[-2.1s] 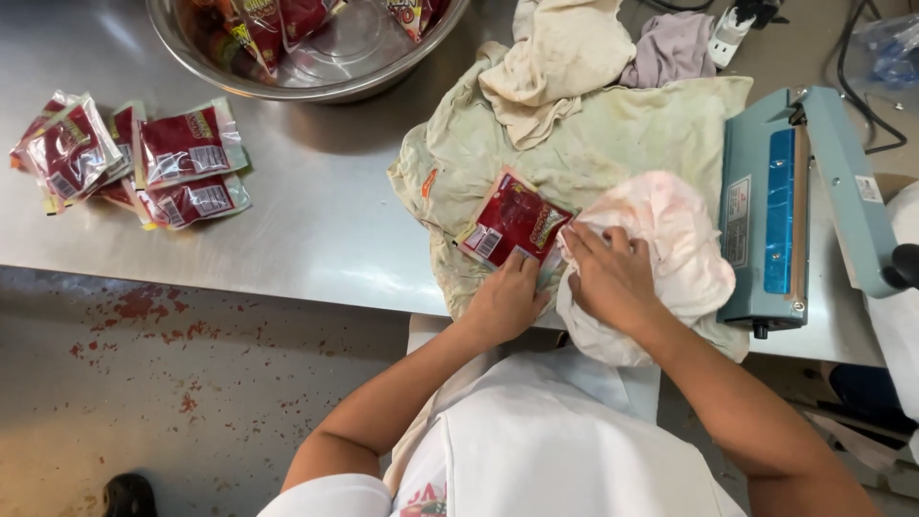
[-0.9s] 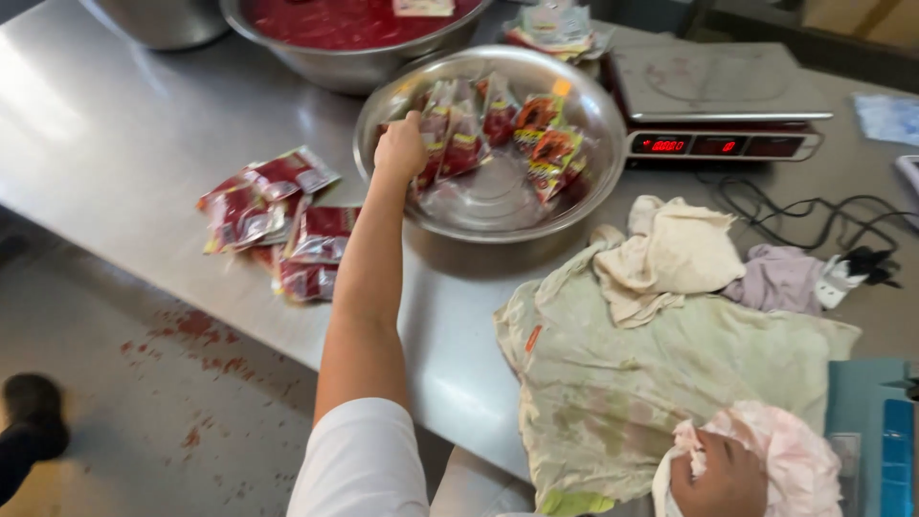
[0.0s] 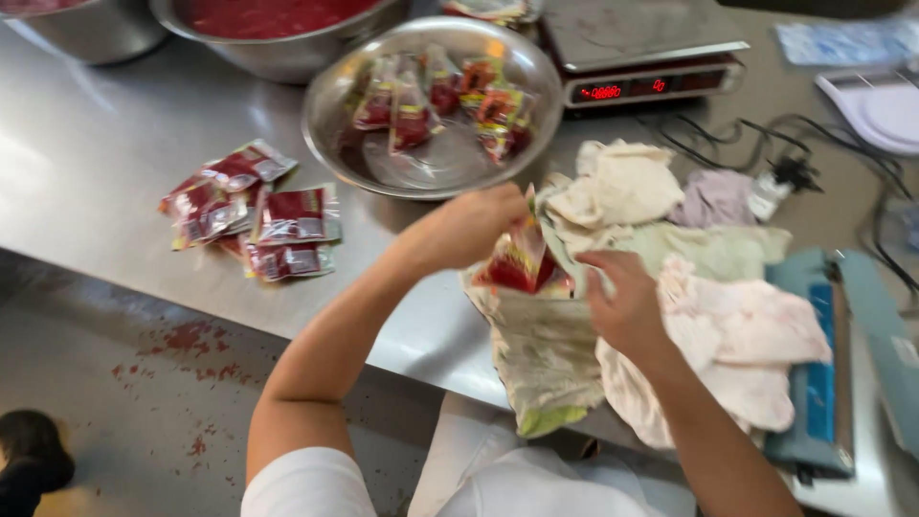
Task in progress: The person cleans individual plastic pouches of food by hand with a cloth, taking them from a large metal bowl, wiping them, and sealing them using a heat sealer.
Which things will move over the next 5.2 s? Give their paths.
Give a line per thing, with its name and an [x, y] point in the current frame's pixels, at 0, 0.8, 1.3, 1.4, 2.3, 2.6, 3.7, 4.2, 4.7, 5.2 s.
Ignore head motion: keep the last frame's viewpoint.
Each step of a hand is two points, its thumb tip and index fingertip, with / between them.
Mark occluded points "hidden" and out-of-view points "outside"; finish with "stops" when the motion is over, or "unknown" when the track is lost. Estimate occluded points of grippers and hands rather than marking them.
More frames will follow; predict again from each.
red plastic food pouch: [520, 258] [569, 324] [575, 333] [572, 334] hidden hidden [577, 345] [557, 351] [566, 347] [571, 345]
pink-stained white cloth: [711, 345] [711, 345] [711, 345] [711, 345] [604, 297] [619, 318] [664, 357] [670, 325] [673, 344] [694, 276]
left hand: [513, 227]/[513, 228] [552, 303]/[544, 292] [533, 301]/[536, 304] [532, 304]/[534, 308] [537, 309]/[535, 306] [527, 313]/[525, 325] [546, 323]/[541, 321] stops
right hand: [593, 272]/[580, 257] [615, 332]/[613, 340] [624, 336]/[618, 354] [622, 335]/[617, 350] [515, 359]/[498, 270] [531, 349]/[543, 318] [642, 351]/[652, 351] [537, 352]/[564, 250] [594, 349]/[585, 334] [570, 340]/[603, 265]

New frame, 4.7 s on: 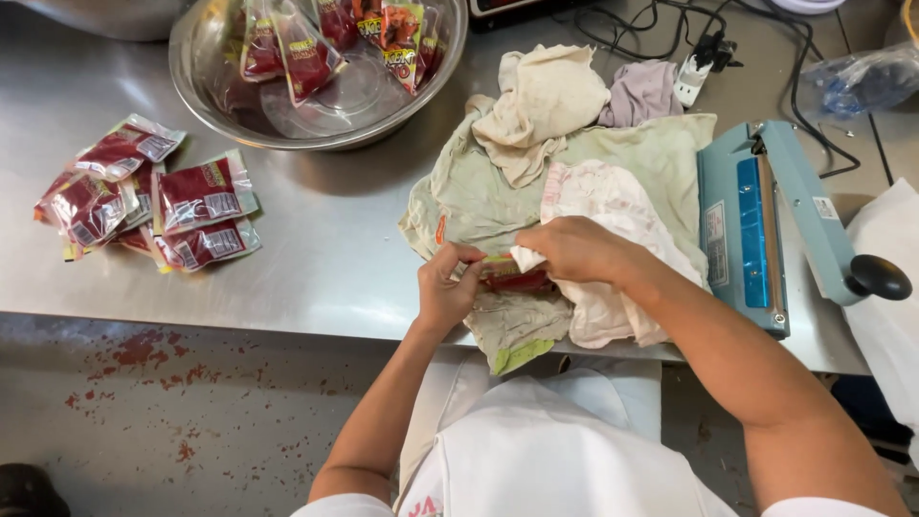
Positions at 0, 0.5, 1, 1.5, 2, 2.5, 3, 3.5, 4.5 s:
red plastic food pouch: [514, 271] [518, 268] [618, 298] [744, 267] [737, 223] [728, 220] stops
pink-stained white cloth: [617, 247] [634, 170] stops
blue heat sealer arm with black knob: [813, 211] [813, 211] [813, 211] [813, 211] [813, 211] [785, 222] [784, 220] [780, 223] [778, 227]
left hand: [483, 261]/[482, 256] [487, 257]/[482, 253] [553, 307]/[604, 293] [719, 270]/[715, 253] [708, 241]/[704, 217] [704, 238]/[699, 218] [695, 215]/[697, 214] [701, 225]/[703, 218] [699, 224]/[701, 215]
right hand: [543, 269]/[533, 256] [515, 263]/[536, 180] [662, 289]/[666, 295] [796, 267]/[790, 264] [915, 183]/[877, 196] [791, 292]/[808, 276] [790, 291]/[802, 283] [790, 295]/[798, 291] [791, 295]/[784, 291]

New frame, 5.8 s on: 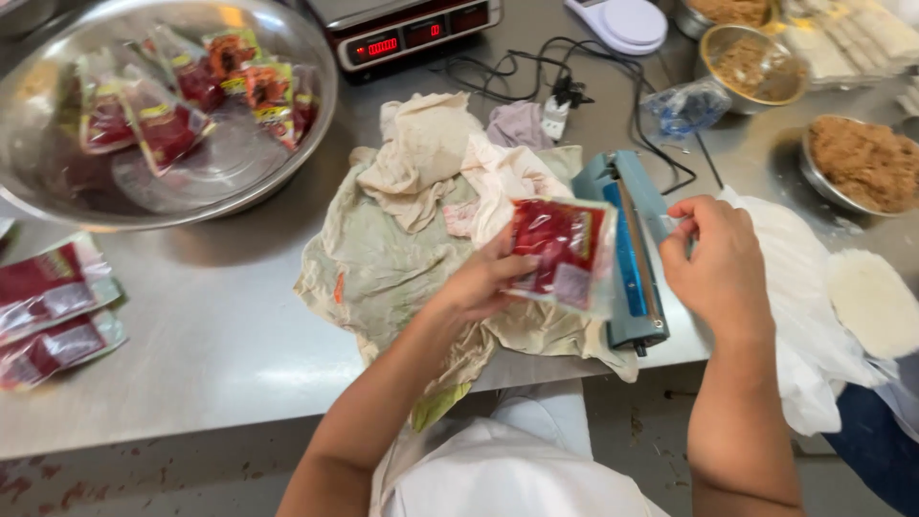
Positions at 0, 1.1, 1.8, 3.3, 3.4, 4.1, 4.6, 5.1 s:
red plastic food pouch: [560, 254] [322, 346] [322, 346] [322, 346] [322, 346] [371, 313] stops
pink-stained white cloth: [503, 184] [460, 244] [501, 299] [429, 287] [446, 276] [515, 289] [518, 293] [494, 306]
left hand: [540, 271]/[547, 222] [361, 323]/[365, 322] [366, 332]/[357, 330] [334, 329]/[331, 328] [336, 328]/[331, 329] [437, 355]/[418, 342] [419, 343]/[412, 347] [429, 349]/[413, 344]
right hand: [683, 238]/[673, 220] [406, 291]/[388, 270] [448, 304]/[450, 243] [376, 320]/[355, 291] [398, 295]/[381, 269] [461, 329]/[467, 286] [478, 311]/[465, 274] [459, 356]/[436, 338]

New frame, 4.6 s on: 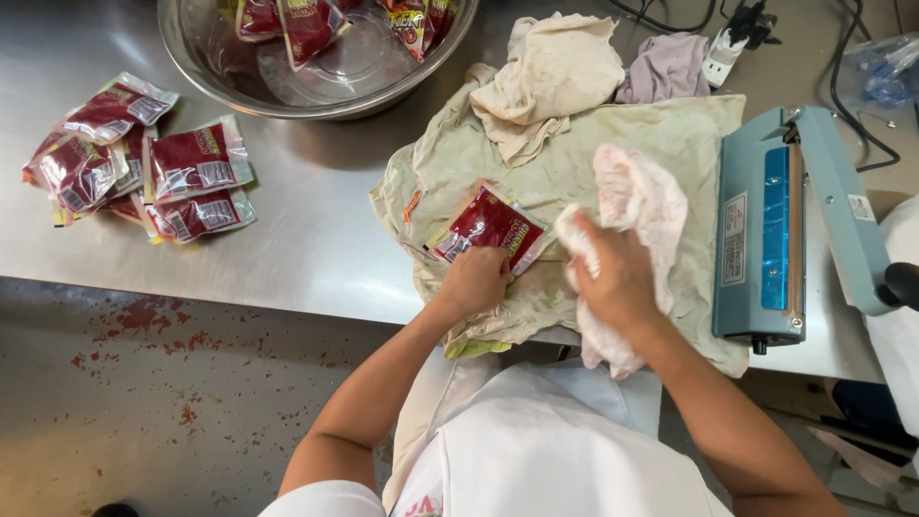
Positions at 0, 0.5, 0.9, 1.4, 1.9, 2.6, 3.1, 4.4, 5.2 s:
red plastic food pouch: [490, 231] [486, 234] [489, 232] [490, 235] [490, 236] [272, 205] [45, 120] stops
red plastic food pouch: hidden hidden [403, 29] [403, 29] [403, 29] [403, 29] [403, 29] [532, 244] [534, 252]
pink-stained white cloth: [629, 251] [597, 260] [630, 260] [612, 267] [621, 254] [639, 250] [644, 242] [704, 191] [704, 191]
left hand: [507, 281]/[499, 283] [518, 288]/[503, 280] [508, 281]/[504, 281] [509, 303]/[495, 288] [496, 303]/[495, 299] [161, 156]/[168, 151] outside [519, 256]/[516, 223] [487, 231]/[496, 234]
right hand: [578, 261]/[576, 219] [547, 302]/[527, 279] [586, 275]/[579, 241] [543, 300]/[524, 276] [557, 262]/[550, 243] [598, 268]/[590, 244] [594, 269]/[586, 245] [568, 247]/[567, 253] [587, 246]/[581, 261]

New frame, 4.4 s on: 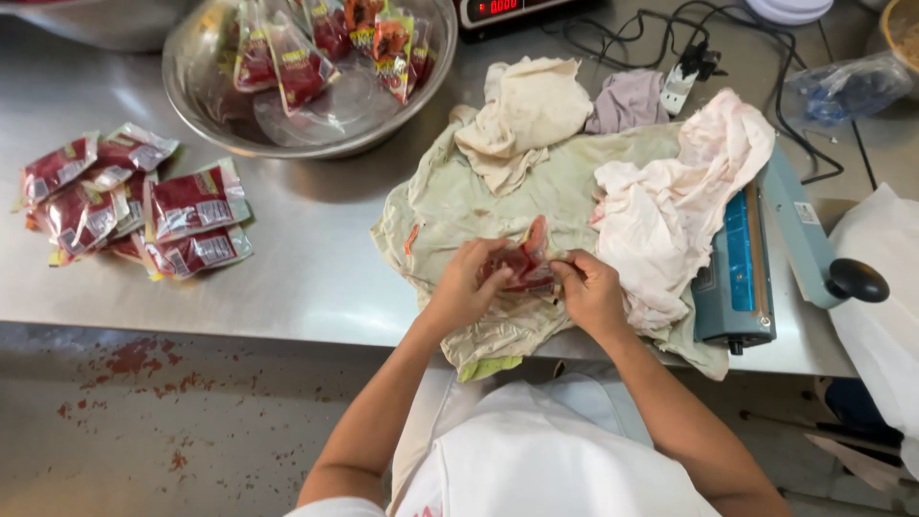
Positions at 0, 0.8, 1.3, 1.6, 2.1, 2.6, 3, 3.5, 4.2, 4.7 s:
red plastic food pouch: [523, 264] [525, 272] [528, 264] [524, 266] [516, 269] [508, 272] [527, 274] [535, 272] [632, 304] [718, 254]
pink-stained white cloth: [672, 208] [672, 208] [681, 193] [588, 194] [573, 226] [596, 224] [619, 225] [649, 149] [622, 156] [622, 156]
left hand: [510, 274]/[505, 244] [479, 252]/[487, 255] [482, 239]/[479, 250] [484, 248]/[476, 250] [485, 250]/[482, 265] [496, 257]/[495, 260] [502, 262]/[496, 263] [497, 258]/[493, 257] [586, 288]/[630, 281] [694, 245]/[695, 242]
right hand: [556, 265]/[555, 271] [574, 263]/[569, 277] [649, 250]/[648, 217] [483, 269]/[480, 220] [502, 278]/[500, 248] [548, 272]/[555, 254] [586, 273]/[591, 257] [580, 206]/[605, 136] [682, 281]/[688, 316] [789, 261]/[789, 267]

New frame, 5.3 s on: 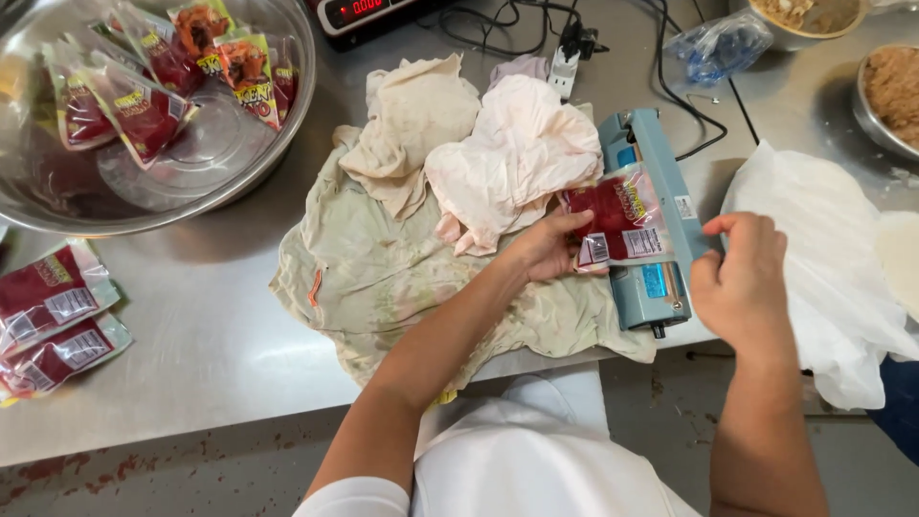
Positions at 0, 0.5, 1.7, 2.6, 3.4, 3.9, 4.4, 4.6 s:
red plastic food pouch: [615, 220] [615, 215] [610, 227] [615, 214] [600, 225] [372, 335] stops
pink-stained white cloth: [513, 161] [513, 161] [513, 161] [513, 161] [513, 161] [515, 161] [431, 259] [443, 236]
left hand: [593, 218]/[594, 208] [593, 224]/[595, 212] [593, 234]/[590, 214] [609, 221]/[595, 189] [592, 227]/[585, 199] [360, 295]/[329, 265] [349, 331]/[348, 328] [353, 327]/[350, 330]
right hand: [720, 260]/[714, 234] [696, 275]/[693, 256] [700, 264]/[690, 264] [686, 275]/[682, 273] [730, 233]/[712, 224] [465, 222]/[462, 165] [363, 349]/[342, 313] [374, 293]/[361, 277]

